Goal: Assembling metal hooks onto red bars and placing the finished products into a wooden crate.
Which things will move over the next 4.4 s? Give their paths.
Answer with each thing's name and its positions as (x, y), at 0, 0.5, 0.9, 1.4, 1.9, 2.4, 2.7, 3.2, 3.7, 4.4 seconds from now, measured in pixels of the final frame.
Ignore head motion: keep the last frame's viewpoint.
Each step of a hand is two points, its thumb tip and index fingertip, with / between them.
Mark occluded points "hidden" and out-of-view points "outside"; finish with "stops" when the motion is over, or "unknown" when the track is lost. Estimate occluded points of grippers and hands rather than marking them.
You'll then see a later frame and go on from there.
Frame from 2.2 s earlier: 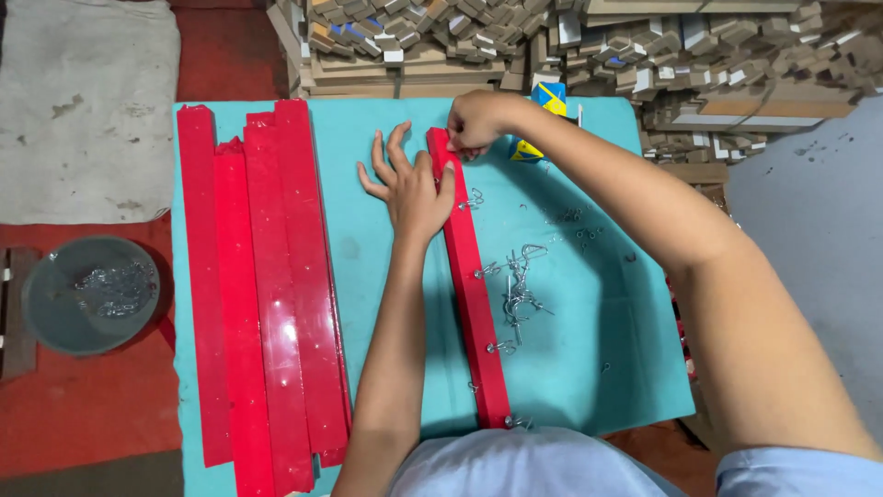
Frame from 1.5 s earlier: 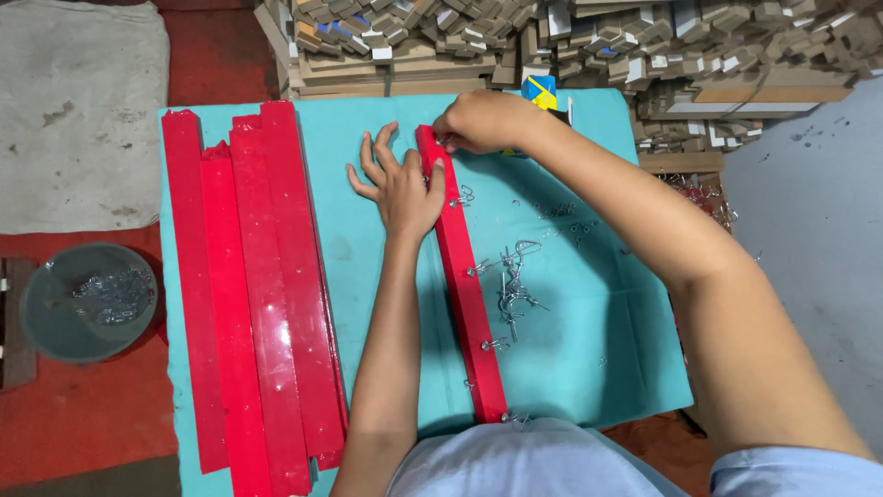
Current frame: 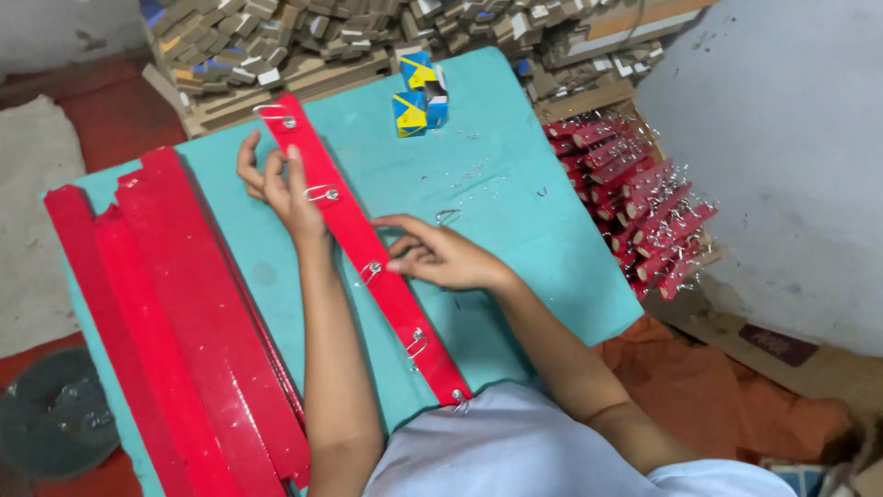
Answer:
red bar with metal hooks: (366, 255) (394, 233) (433, 210) (550, 224) (669, 204) (682, 159) (644, 156) (644, 159) (655, 153) (675, 128)
left hand: (295, 150)/(301, 163) (319, 143)/(330, 151) (407, 147)/(402, 136) (530, 197)/(546, 180) (620, 241)/(624, 213) (656, 194)/(638, 169) (632, 173)/(628, 149) (621, 178)/(615, 156) (630, 173)/(630, 153) (649, 155)/(648, 144)
right hand: (391, 269)/(377, 224) (424, 275)/(413, 204) (453, 252)/(459, 182) (541, 245)/(584, 193) (671, 196)/(692, 185) (691, 150)/(700, 160) (642, 152)/(647, 161) (643, 157)/(641, 159) (636, 161)/(639, 154) (670, 130)/(669, 125)

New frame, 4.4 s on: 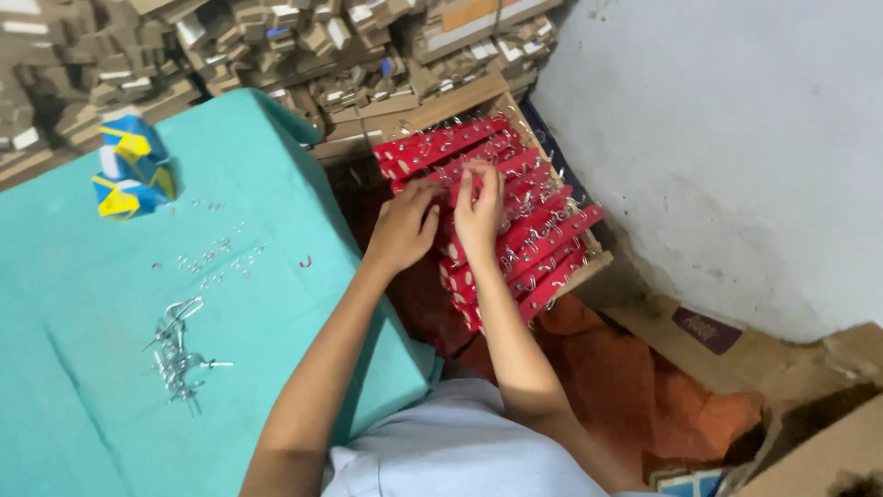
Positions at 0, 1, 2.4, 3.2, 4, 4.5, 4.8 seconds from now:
left hand: (437, 208)/(444, 191) outside (48, 485)/outside (34, 392)/(2, 364) (17, 356)/outside (6, 363)/outside outside
right hand: (465, 173)/(463, 168) outside (26, 437)/(12, 400) (49, 413)/(42, 375) (52, 406)/(52, 372) (71, 389)/(61, 365) (76, 385)/(65, 363)

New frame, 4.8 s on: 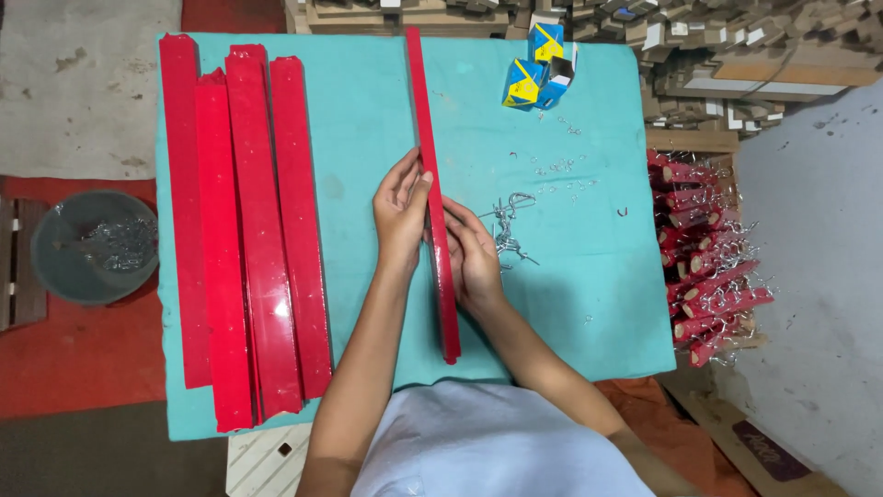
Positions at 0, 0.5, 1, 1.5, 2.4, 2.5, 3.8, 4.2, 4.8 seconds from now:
plain red bar: (433, 197) (434, 202) (443, 198) (426, 208) (441, 220) (443, 221) (449, 230) stops
left hand: (431, 175)/(415, 149) (435, 176)/(416, 150) (423, 181)/(417, 144) (420, 181)/(413, 146) (433, 189)/(428, 153) (436, 189)/(430, 154) (455, 153)/(435, 109) stops
right hand: (451, 220)/(442, 199) (448, 219)/(442, 201) (446, 229)/(465, 191) (433, 236)/(433, 196) (574, 141)/(573, 134) (574, 138)/(570, 136) (447, 99)/(447, 92) stops

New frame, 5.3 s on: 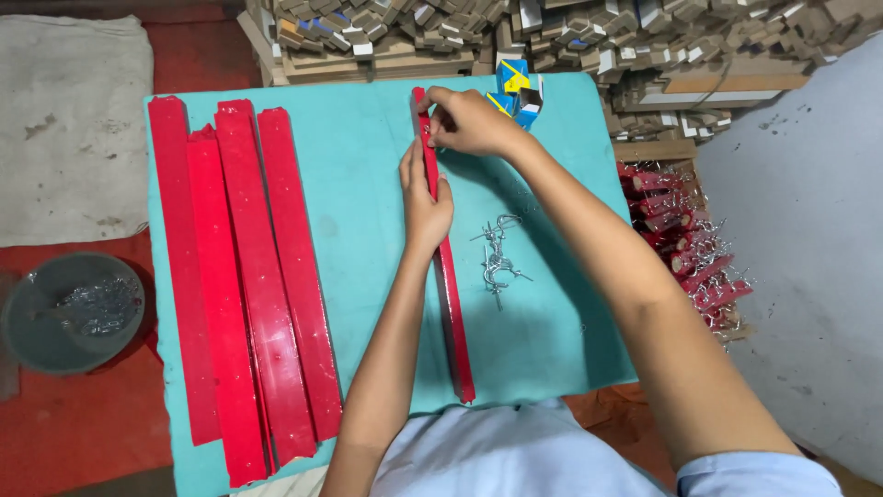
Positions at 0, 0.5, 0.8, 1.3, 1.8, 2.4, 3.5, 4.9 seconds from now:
right hand: (433, 141)/(419, 115) (423, 132)/(422, 129) (430, 135)/(426, 129) (443, 133)/(422, 108) (437, 121)/(439, 131) (438, 149)/(452, 135) (428, 129)/(448, 131) (432, 131)/(425, 111)

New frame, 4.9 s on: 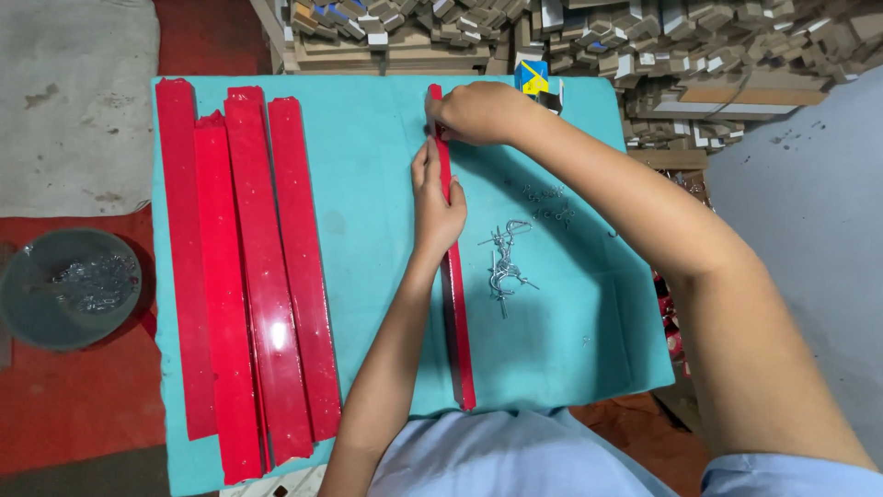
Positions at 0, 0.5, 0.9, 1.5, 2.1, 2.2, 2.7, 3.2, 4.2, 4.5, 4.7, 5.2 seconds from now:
bunch of metal hooks: (505, 262) (505, 262) (505, 262) (505, 262) (505, 262) (505, 262) (503, 265) (549, 184) (503, 227) (486, 250) stops
right hand: (446, 133)/(440, 111) (450, 126)/(455, 139) (441, 138)/(453, 130) (455, 127)/(452, 134) (447, 143)/(454, 128) (459, 149)/(463, 133) (492, 295)/(487, 245) (574, 176)/(564, 162) (504, 211)/(495, 211) (491, 178)/(488, 164) (452, 138)/(461, 137) (432, 132)/(440, 143)

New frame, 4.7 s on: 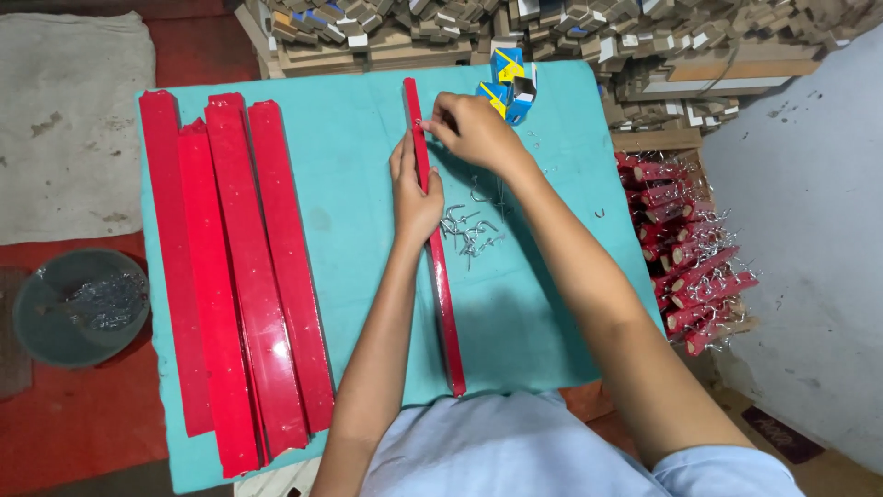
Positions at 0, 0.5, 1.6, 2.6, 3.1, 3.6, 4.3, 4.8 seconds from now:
right hand: (427, 125)/(436, 124) (410, 123)/(419, 134) (417, 126)/(413, 124) (406, 126)/(416, 125) (411, 128)/(402, 120) (416, 125)/(410, 117) (410, 128)/(413, 120) (408, 128)/(413, 126)

